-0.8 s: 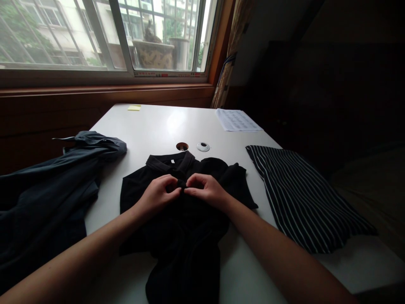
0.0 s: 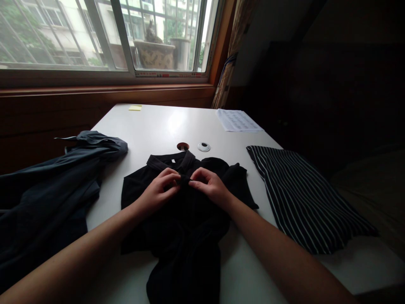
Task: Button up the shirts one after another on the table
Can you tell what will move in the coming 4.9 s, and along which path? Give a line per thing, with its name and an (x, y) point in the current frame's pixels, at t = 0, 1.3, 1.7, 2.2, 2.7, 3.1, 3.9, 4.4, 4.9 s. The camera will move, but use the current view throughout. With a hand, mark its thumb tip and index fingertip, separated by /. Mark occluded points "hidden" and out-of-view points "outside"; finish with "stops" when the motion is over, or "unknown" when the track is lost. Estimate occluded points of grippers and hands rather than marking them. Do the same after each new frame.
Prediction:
black collared shirt: (187, 216) (186, 217) (187, 217) (187, 218) (186, 216) (187, 213) (186, 210) (197, 197) (199, 201)
left hand: (181, 187)/(185, 182) (183, 199)/(189, 195) (185, 194)/(184, 193) (183, 195)/(182, 193) (174, 180)/(177, 181) (169, 177)/(172, 170) (169, 176)/(170, 166) (189, 192)/(185, 160) (181, 174)/(176, 149)
right hand: (190, 183)/(192, 182) (188, 186)/(183, 183) (196, 183)/(190, 183) (205, 178)/(202, 179) (201, 175)/(200, 165) (192, 183)/(189, 180) (192, 202)/(193, 198) (212, 163)/(213, 164) (216, 148)/(215, 147)

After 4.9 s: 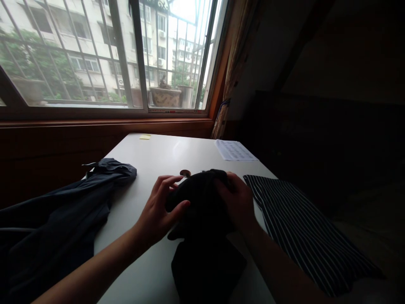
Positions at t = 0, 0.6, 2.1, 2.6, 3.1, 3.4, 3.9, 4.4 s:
black collared shirt: (202, 221) (182, 196) hidden hidden hidden (50, 221) stops
left hand: (186, 202)/(183, 181) (122, 158)/(119, 164) unknown
right hand: (214, 182)/(213, 181) (246, 124)/(241, 129) (206, 179)/(198, 176) (202, 214)/(196, 213) (201, 219)/(195, 217) (201, 220)/(194, 216) (201, 220)/(195, 217) (233, 202)/(231, 194)

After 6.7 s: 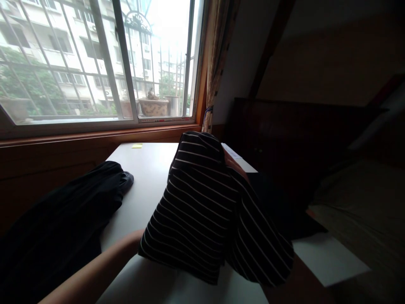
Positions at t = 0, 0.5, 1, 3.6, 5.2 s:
black shirt with white stripes: hidden hidden (221, 210) (191, 216) (186, 223)

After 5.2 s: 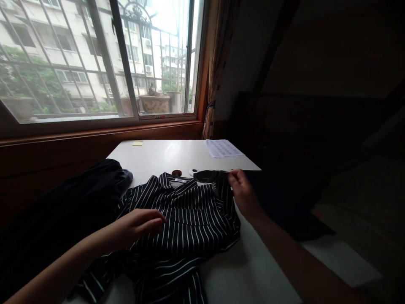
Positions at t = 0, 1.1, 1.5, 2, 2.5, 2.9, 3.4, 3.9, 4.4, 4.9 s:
left hand: (162, 221)/(168, 224) (166, 213)/(168, 200) (163, 210)/(169, 203) (170, 217)/(173, 216) (171, 216)/(170, 219) stops
right hand: (228, 178)/(226, 180) (175, 219)/(174, 215) (179, 215)/(175, 213) (179, 213)/(175, 213) (173, 223)/(177, 217) (177, 222)/(177, 223) stops

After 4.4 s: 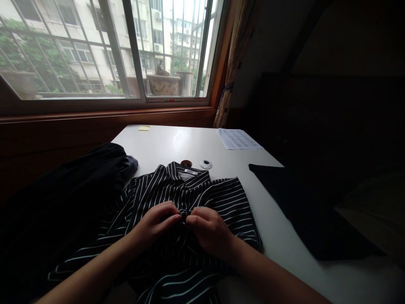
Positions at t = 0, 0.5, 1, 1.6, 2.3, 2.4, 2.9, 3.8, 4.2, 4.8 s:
black shirt with white stripes: (182, 235) (182, 235) (182, 235) (180, 236) (182, 234) (182, 234) (180, 236) (179, 234) (181, 234) (214, 211)
left hand: (180, 217)/(179, 222) (180, 216)/(179, 220) (180, 217)/(180, 221) (170, 201)/(169, 204) (171, 201)/(171, 204) (171, 202)/(172, 206) (168, 198)/(167, 197) (170, 201)/(169, 207) (167, 201)/(172, 209) (171, 213)/(177, 208)
right hand: (190, 223)/(186, 228) (188, 223)/(187, 226) (190, 225)/(185, 230) (186, 243)/(181, 244) (188, 217)/(184, 203) (189, 216)/(183, 210) (180, 250)/(173, 224) (180, 246)/(172, 223) (189, 227)/(188, 222) (242, 191)/(239, 189)

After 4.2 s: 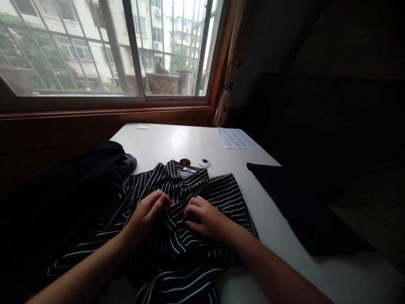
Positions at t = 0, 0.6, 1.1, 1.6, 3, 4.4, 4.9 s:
black shirt with white stripes: (179, 231) (212, 209) (218, 208) (229, 204) (226, 209) stops
left hand: (166, 198)/(170, 207) (169, 210)/(175, 205) (156, 214)/(156, 213) (168, 213)/(170, 220) (162, 200)/(165, 200) (178, 221)/(179, 215) (171, 201)/(174, 196)
right hand: (187, 224)/(186, 219) (240, 189)/(237, 188) (244, 181)/(237, 180) (199, 225)/(185, 214) (205, 207)/(200, 207) (204, 198)/(218, 211) (208, 190)/(215, 200)

